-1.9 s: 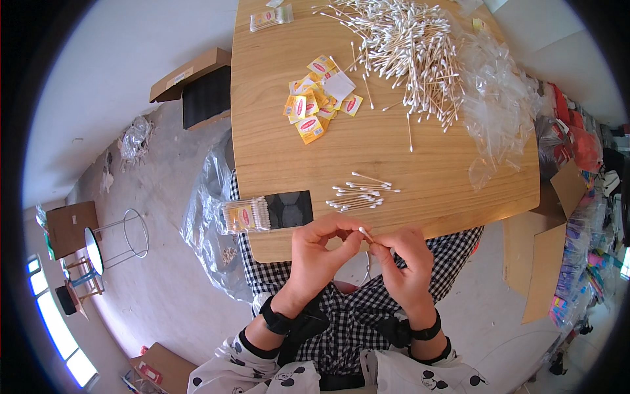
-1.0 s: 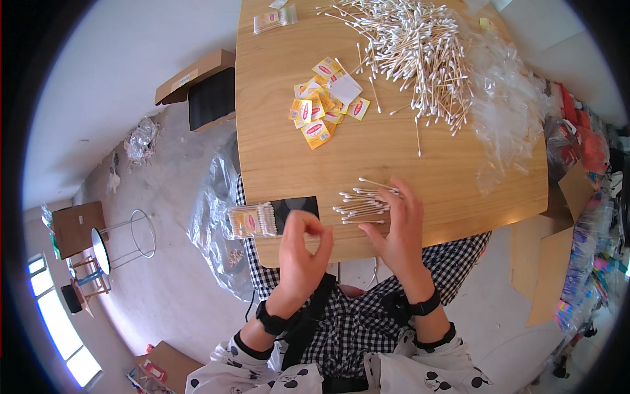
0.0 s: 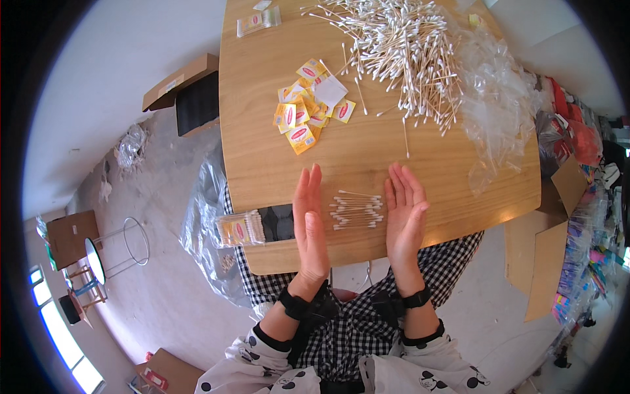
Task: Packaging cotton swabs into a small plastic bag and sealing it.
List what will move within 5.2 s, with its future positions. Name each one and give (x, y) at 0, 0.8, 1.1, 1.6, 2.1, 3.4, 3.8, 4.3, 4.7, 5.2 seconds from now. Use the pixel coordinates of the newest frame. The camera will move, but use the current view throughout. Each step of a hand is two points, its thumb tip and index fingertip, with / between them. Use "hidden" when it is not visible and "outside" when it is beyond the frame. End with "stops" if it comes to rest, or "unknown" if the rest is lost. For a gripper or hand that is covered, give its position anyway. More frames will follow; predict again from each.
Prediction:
small bunch of cotton swabs: (356, 210) (362, 225) (363, 216) (355, 217) (364, 216) (366, 217) (365, 218) (377, 222) (378, 215) (373, 215)
left hand: (318, 213)/(309, 168) (382, 262)/(358, 208) (387, 243)/(351, 190) (316, 213)/(306, 173) (379, 251)/(356, 197) (378, 246)/(357, 196) (384, 246)/(361, 202) (389, 246)/(370, 204) (390, 245)/(369, 195) (385, 246)/(364, 195)
right hand: (427, 204)/(401, 167) (428, 217)/(418, 188) (428, 219)/(414, 186) unknown

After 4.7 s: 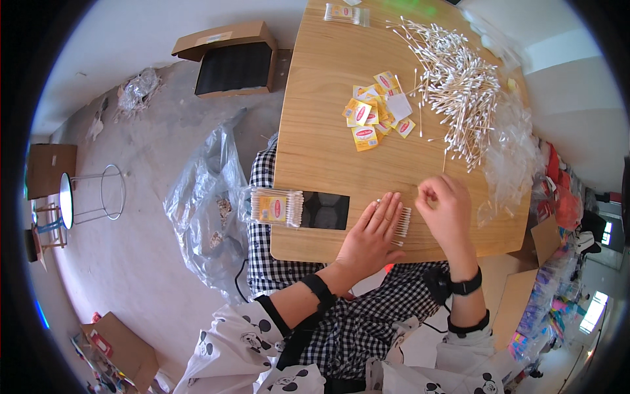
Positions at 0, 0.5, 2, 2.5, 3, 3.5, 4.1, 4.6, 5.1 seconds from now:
right hand: (418, 200)/(422, 199) (403, 247)/(402, 246) (394, 206)/(395, 201) (417, 207)/(422, 205) (403, 228)/(402, 227) (393, 205)/(394, 202) (413, 226)/(418, 225) (407, 259)/(411, 256) (411, 239)/(405, 237)

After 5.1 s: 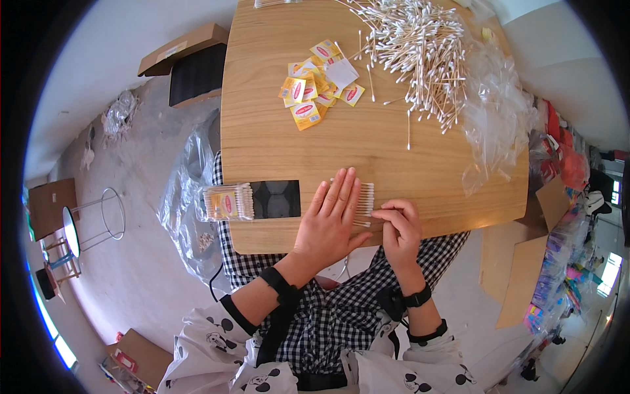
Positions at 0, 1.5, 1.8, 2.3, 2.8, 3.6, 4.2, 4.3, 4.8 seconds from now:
small bunch of cotton swabs: hidden hidden hidden hidden (361, 209) (345, 213) (357, 207) (358, 205) (366, 201)
right hand: (386, 218)/(377, 216) (388, 205)/(378, 200) (387, 205)/(377, 200) (387, 200)/(377, 194) (372, 185)/(375, 179) (404, 219)/(404, 188) (390, 199)/(398, 185) (386, 201)/(391, 188) (379, 189)/(380, 179)

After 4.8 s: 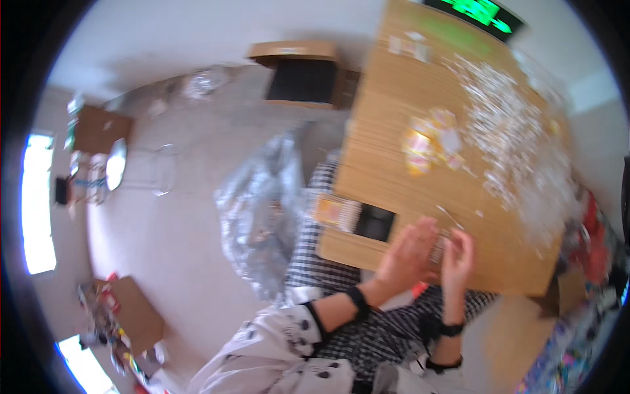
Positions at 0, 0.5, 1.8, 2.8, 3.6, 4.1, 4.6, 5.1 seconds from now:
small clear plastic bag with yellow label: (332, 211) (332, 211) (332, 211) (332, 211) (342, 216) stops
small bunch of cotton swabs: (437, 248) (438, 248) (398, 230) (397, 226) (383, 224) (375, 223) (368, 221) (360, 219)
left hand: (435, 278)/(433, 229) (433, 267)/(435, 228) (363, 243)/(374, 243) (391, 232)/(390, 202) (335, 178)/(326, 192) (340, 178)/(331, 198) stops
right hand: (450, 242)/(454, 234) (460, 230)/(472, 216) (418, 212)/(420, 181) (407, 209)/(418, 180) (404, 208)/(408, 177) unknown

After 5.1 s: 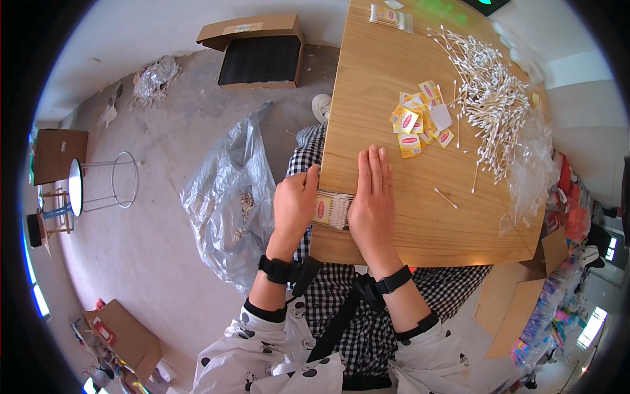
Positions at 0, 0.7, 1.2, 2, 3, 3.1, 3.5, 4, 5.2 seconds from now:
small clear plastic bag with yellow label: (322, 209) (323, 209) (317, 210) (318, 203) (431, 245) (427, 241) (416, 240) (419, 236) hidden
left hand: (314, 166)/(309, 188) (313, 166)/(309, 190) (327, 204)/(319, 179) (325, 210)/(326, 184) (446, 247)/(447, 239) (441, 242)/(443, 236) (429, 235)/(431, 233) (427, 230)/(430, 229) (421, 208)/(415, 208)
right hand: (361, 185)/(366, 151) (340, 181)/(349, 150) (395, 198)/(382, 164) (351, 196)/(338, 164) (455, 248)/(440, 227) (453, 244)/(436, 225) (438, 239)/(426, 223) (440, 233)/(427, 222) (423, 209)/(405, 204)

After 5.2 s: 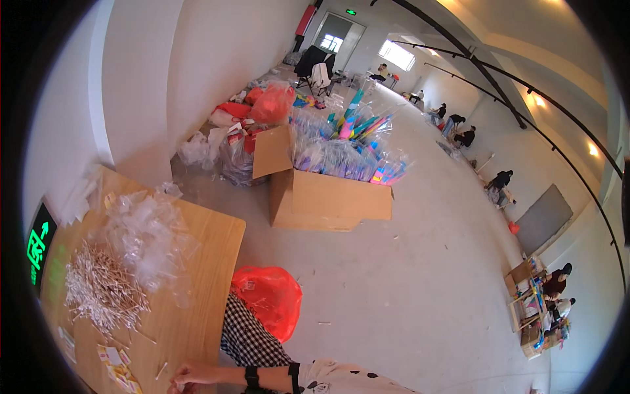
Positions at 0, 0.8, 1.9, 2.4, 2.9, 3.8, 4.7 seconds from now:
small clear plastic bag with yellow label: hidden hidden hidden (180, 393) (191, 383) (194, 383) (191, 391)
left hand: (172, 387)/(178, 382) (173, 388)/(172, 386) (178, 388)/(174, 382) outside/(176, 390) (188, 391)/(183, 384) (195, 386)/(185, 379) outside/(187, 393)
right hand: (175, 381)/(178, 387) (172, 385)/(181, 393) (178, 388)/(171, 384) (183, 389)/(175, 388) (191, 375)/(187, 377) (192, 376)/(187, 375) (193, 385)/(191, 385)

